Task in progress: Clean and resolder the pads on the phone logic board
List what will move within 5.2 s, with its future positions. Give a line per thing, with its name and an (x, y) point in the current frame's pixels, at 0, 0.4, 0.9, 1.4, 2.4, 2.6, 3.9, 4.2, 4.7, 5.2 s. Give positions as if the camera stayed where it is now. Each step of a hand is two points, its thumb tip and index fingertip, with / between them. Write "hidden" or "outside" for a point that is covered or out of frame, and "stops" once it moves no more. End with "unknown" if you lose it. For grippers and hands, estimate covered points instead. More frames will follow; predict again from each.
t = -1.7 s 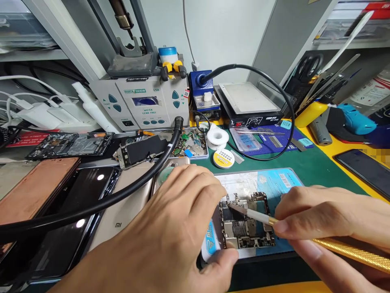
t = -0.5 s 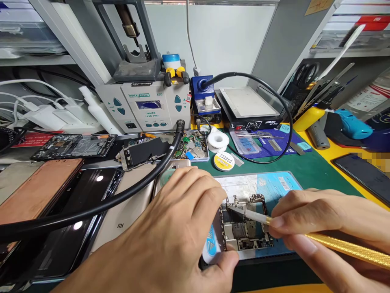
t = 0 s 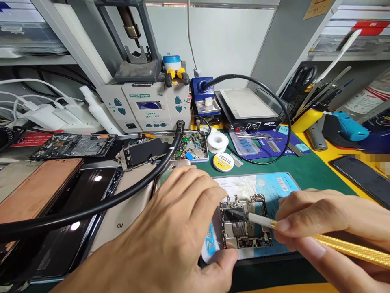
phone logic board: (245, 223) (242, 222) (243, 224) (246, 226) (245, 223) (246, 223) (260, 226) (287, 222) (275, 232) (248, 212)
gold-handled precision knife: (317, 238) (347, 222) (353, 266) (357, 277) (326, 195) (334, 196) (321, 190) (340, 182) (322, 191) (356, 158)
left hand: (219, 234)/(226, 207) (237, 242)/(238, 201) (239, 251)/(242, 193) (247, 262)/(241, 198) (256, 268)/(236, 199) (256, 267)/(235, 197) outside/(247, 209) (258, 260)/(262, 219) (237, 243)/(257, 203) (222, 232)/(238, 203)
right hand: (285, 228)/(286, 240) (302, 206)/(303, 225) (303, 256)/(307, 261) (299, 274)/(302, 279) (287, 193)/(277, 198) (292, 199)/(287, 199) (283, 200)/(257, 179) (289, 189)/(273, 177) (277, 202)/(259, 189) (363, 128)/(322, 150)

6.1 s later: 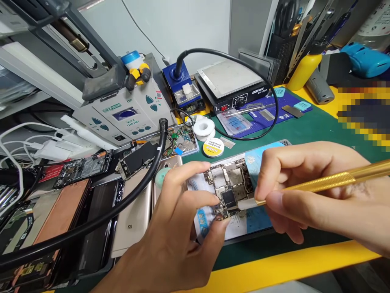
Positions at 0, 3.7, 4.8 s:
phone logic board: (230, 189) (213, 176) (225, 206)
gold-handled precision knife: (317, 185) (350, 157) (305, 183)
left hand: (210, 217)/(215, 205) (205, 200)/(195, 185) (236, 216)/(219, 178)
right hand: (260, 210)/(275, 213) (289, 152)/(269, 153) (252, 172)/(238, 184)

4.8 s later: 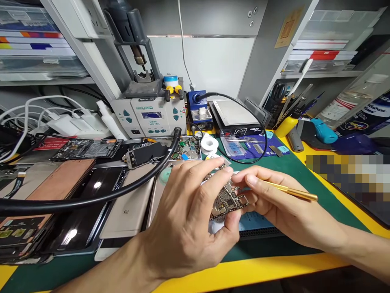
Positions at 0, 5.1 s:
phone logic board: (225, 198) (242, 212)
left hand: (228, 211)/(228, 174) (231, 210)/(225, 193)

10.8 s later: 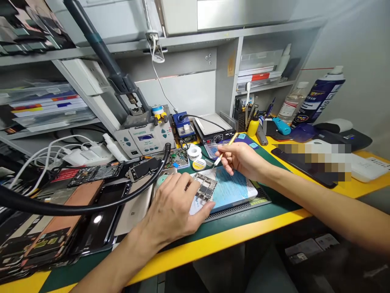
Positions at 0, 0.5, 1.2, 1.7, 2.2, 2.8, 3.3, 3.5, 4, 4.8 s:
left hand: (209, 200)/(200, 192) (211, 203)/(204, 193) (203, 198)/(199, 177) (210, 208)/(204, 185) (211, 209)/(203, 186) (179, 160)/(177, 154) (182, 159)/(179, 152) unknown
right hand: (214, 147)/(217, 155) (214, 147)/(217, 154) (217, 153)/(220, 160) (217, 148)/(219, 160) (214, 151)/(217, 159) (215, 151)/(216, 158) (216, 154)/(218, 158) (216, 155)/(217, 159) stops

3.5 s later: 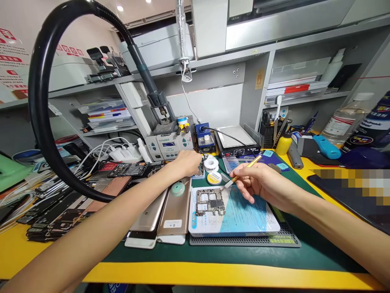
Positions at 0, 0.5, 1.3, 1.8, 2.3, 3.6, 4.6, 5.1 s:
right hand: (231, 173)/(232, 177) (231, 174)/(233, 177) (232, 175)/(233, 180) (232, 176)/(232, 179) (233, 175)/(233, 178) (234, 165)/(234, 174) stops

